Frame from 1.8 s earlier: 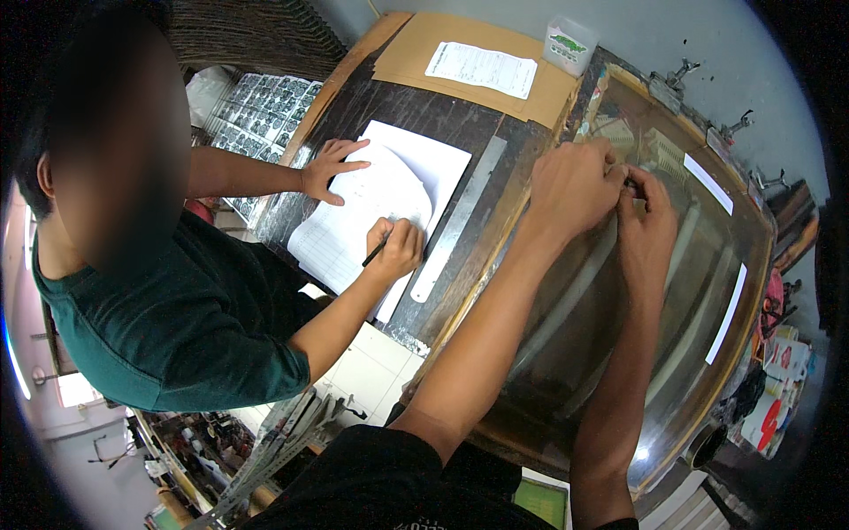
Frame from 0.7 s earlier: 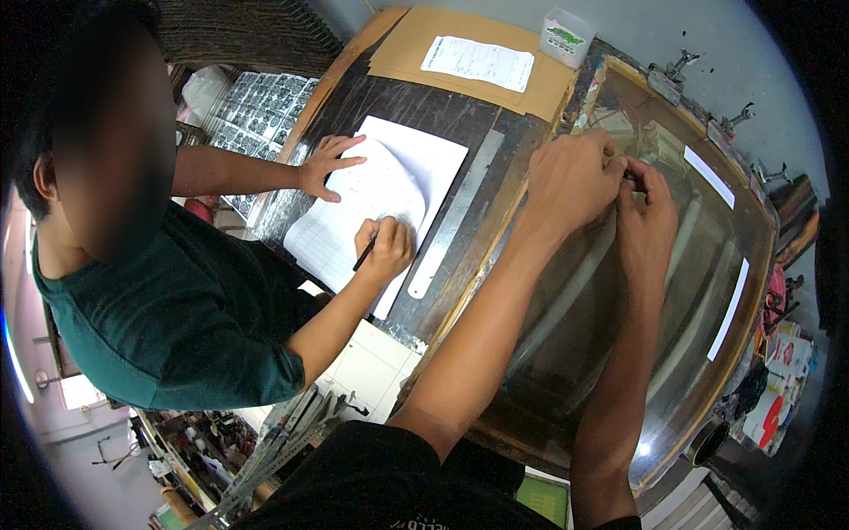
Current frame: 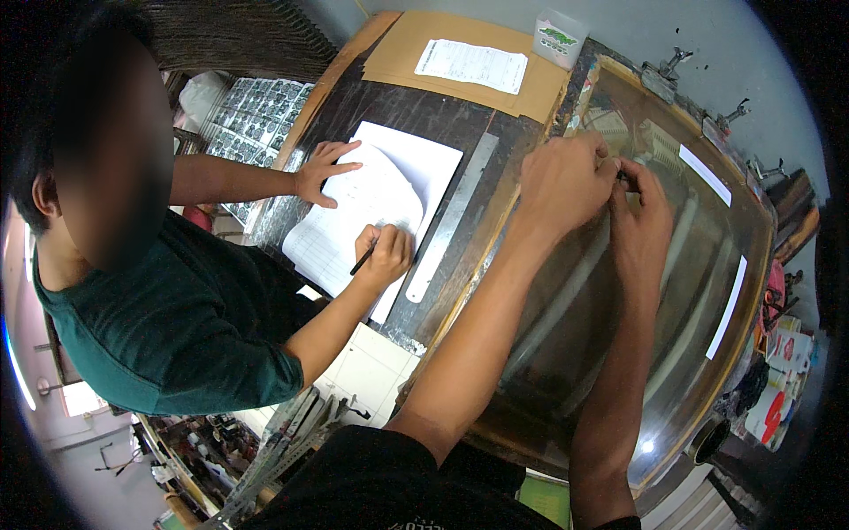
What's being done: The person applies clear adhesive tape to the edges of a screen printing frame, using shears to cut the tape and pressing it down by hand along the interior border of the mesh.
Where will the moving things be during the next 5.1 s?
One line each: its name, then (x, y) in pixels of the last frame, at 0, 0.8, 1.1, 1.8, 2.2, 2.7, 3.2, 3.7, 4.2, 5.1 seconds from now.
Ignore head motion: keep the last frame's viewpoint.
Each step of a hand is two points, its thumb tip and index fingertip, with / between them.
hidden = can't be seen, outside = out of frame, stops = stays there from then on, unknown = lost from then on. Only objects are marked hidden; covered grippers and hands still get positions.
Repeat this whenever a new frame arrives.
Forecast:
green mesh screen printing frame: (544, 501) (544, 501) (544, 501) (544, 501) (544, 501) (544, 501) (544, 501) (544, 501) (541, 515) (572, 509)
right hand: (619, 183)/(621, 163) (619, 184)/(621, 163) (619, 183)/(622, 162) (618, 183)/(621, 162) (613, 181)/(616, 161) (592, 165)/(593, 145) (533, 409)/(565, 383) (479, 510)/(476, 508) (510, 524)/(508, 525) (557, 511)/(555, 511)

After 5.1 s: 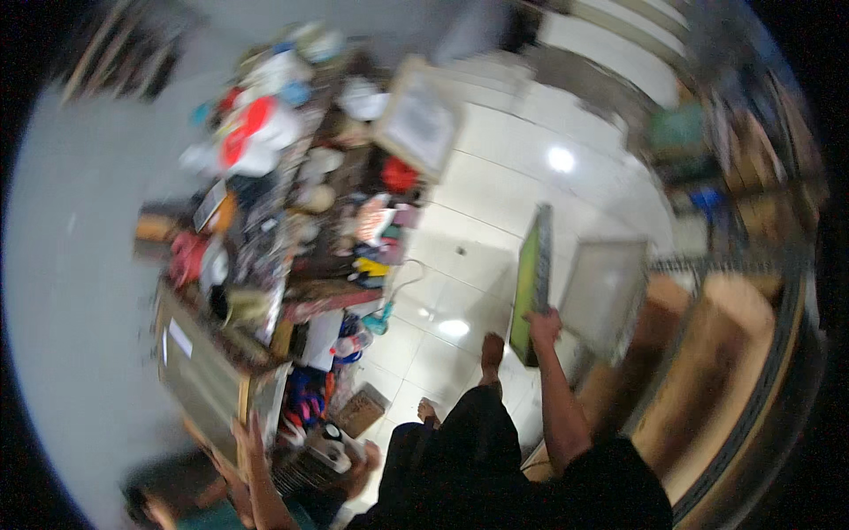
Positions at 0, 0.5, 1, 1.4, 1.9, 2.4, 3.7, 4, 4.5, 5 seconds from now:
green mesh screen printing frame: (533, 284) (396, 280) (110, 382) (149, 417) (142, 424) (127, 414) (148, 412) (142, 421) stops
left hand: (251, 416)/(240, 412) (250, 423)/(251, 416) (223, 469)/(199, 446) (227, 505)/(212, 480) (234, 498)/(227, 485) (239, 498)/(234, 481) (219, 483)/(218, 478) (228, 475)/(227, 467) stops
right hand: (525, 313)/(539, 306) (380, 334)/(398, 304) (211, 479)/(178, 458) (178, 348)/(191, 309) (147, 397)/(143, 373) (119, 388)/(109, 361) (155, 353)/(154, 333) (120, 377)/(115, 353) (112, 382)/(108, 357) (114, 387)/(109, 360)

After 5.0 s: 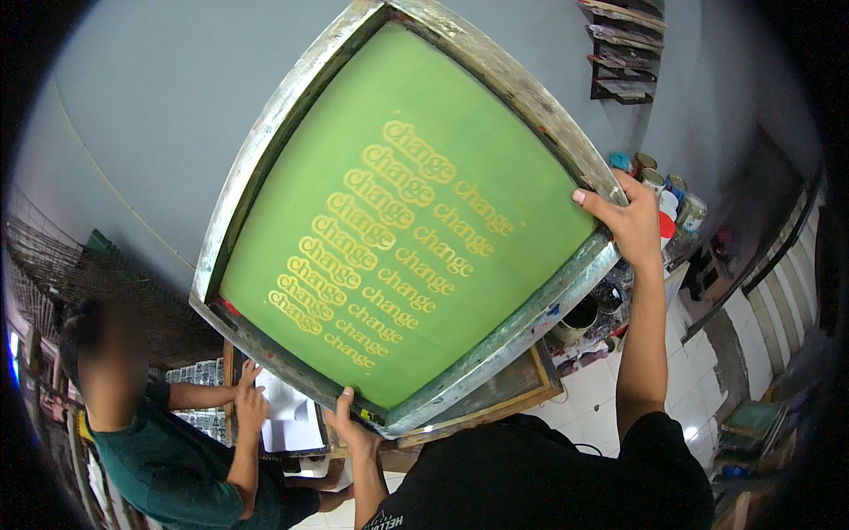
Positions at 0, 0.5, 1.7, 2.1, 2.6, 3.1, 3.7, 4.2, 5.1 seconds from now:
green mesh screen printing frame: (395, 232) (398, 249) (458, 297) (468, 302) (469, 297) (438, 330) (389, 383) (365, 417) (365, 417)
left hand: (345, 390)/(342, 378) (339, 385)/(335, 378) (356, 391)/(351, 379) (351, 397)/(349, 386) (359, 397)/(332, 366) (365, 374)/(345, 375) outside outside outside
right hand: (580, 196)/(587, 180) (583, 221)/(586, 212) (570, 324)/(574, 322) (562, 330)/(576, 325) (563, 336)/(576, 328) (562, 323)/(568, 282) (405, 418)/(388, 398) outside/(353, 527) outside

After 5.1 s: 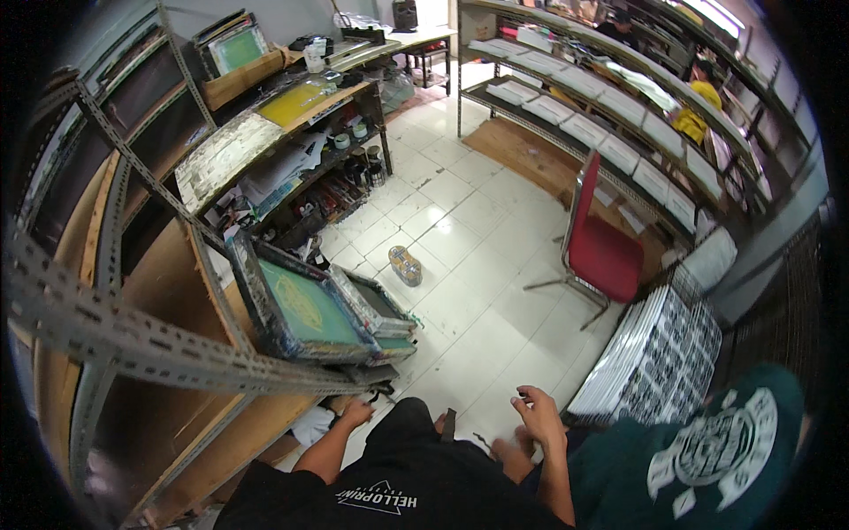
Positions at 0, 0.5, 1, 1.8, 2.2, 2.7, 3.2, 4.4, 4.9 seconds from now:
roll of clear adhesive tape: (341, 139) (341, 139) (341, 139) (341, 139) (345, 138) (350, 138) (377, 119) (471, 265) (468, 354)
left hand: (373, 409)/(370, 414) (387, 345)/(382, 348) (393, 264)/(393, 272) (377, 209)/(379, 216) (365, 160)/(354, 162) (359, 146)/(356, 152) (387, 127)/(392, 145) (473, 322)/(453, 316) (484, 383)/(473, 391)
right hand: (513, 400)/(519, 389) (521, 352)/(523, 358) (526, 274)/(528, 280) (480, 165)/(484, 170) (502, 148)/(507, 154) (517, 146)/(522, 152) (401, 128)/(398, 132) (462, 272)/(469, 285) (468, 361)/(468, 364)

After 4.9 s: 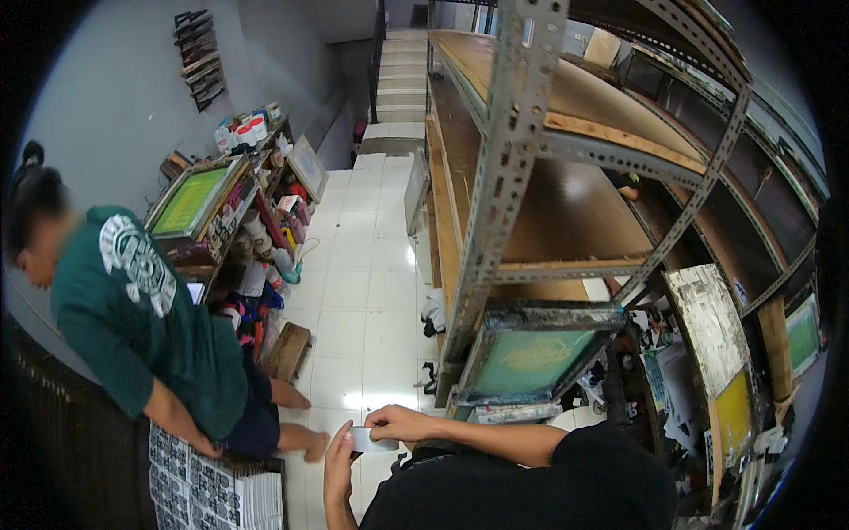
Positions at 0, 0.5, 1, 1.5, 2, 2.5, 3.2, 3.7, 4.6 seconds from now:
roll of clear adhesive tape: (373, 439) (334, 327) (333, 256) (284, 208) (272, 172) (230, 166) (205, 168) (207, 148) (204, 161)
left hand: (347, 433)/(353, 424) (317, 326)/(339, 328) (329, 253)/(349, 265) (282, 221)/(291, 224) (266, 179)/(270, 180) (222, 178)/(234, 181) (204, 179)/(205, 187) (208, 173)/(208, 178) (207, 184)/(210, 186)
right hand: (373, 438)/(372, 438) (346, 334)/(339, 338) (350, 271)/(344, 267) (301, 228)/(294, 225) (277, 177)/(277, 188) (235, 166)/(238, 168) (217, 176)/(216, 178) (214, 167)/(215, 170) (208, 178)/(211, 179)

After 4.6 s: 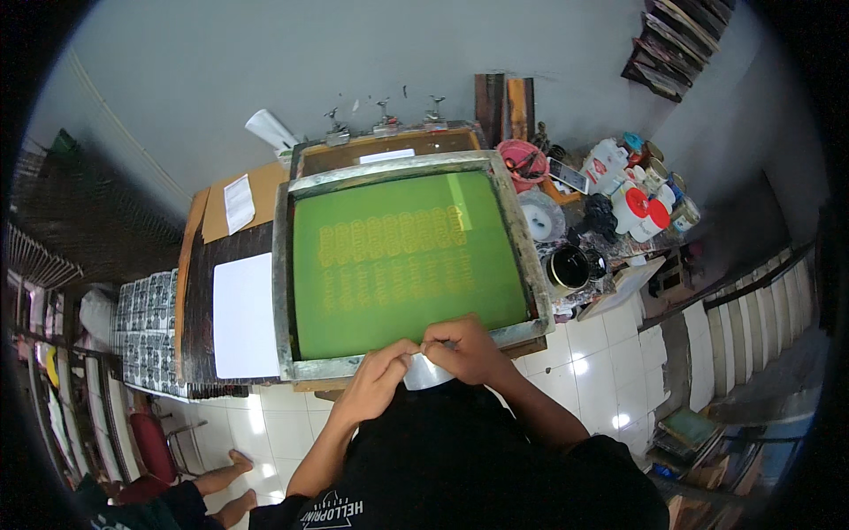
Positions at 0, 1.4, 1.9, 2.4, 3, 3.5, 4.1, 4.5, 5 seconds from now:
roll of clear adhesive tape: (427, 368) (357, 341) (352, 344) (338, 335) (347, 338) (402, 359) (440, 349) stops
left hand: (405, 359)/(416, 356) (330, 339)/(339, 318) (325, 333)/(329, 326) (329, 319)/(328, 311) (344, 328)/(338, 314) (408, 354)/(397, 355) (449, 345)/(435, 343) (442, 346)/(426, 345) (454, 344)/(438, 344)
right hand: (427, 347)/(432, 351) (364, 307)/(374, 324) (358, 308)/(367, 324) (341, 311)/(344, 305) (368, 327)/(376, 320) (520, 318)/(521, 316) (544, 317)/(549, 314) (541, 313)/(548, 312) (546, 301)/(546, 307)

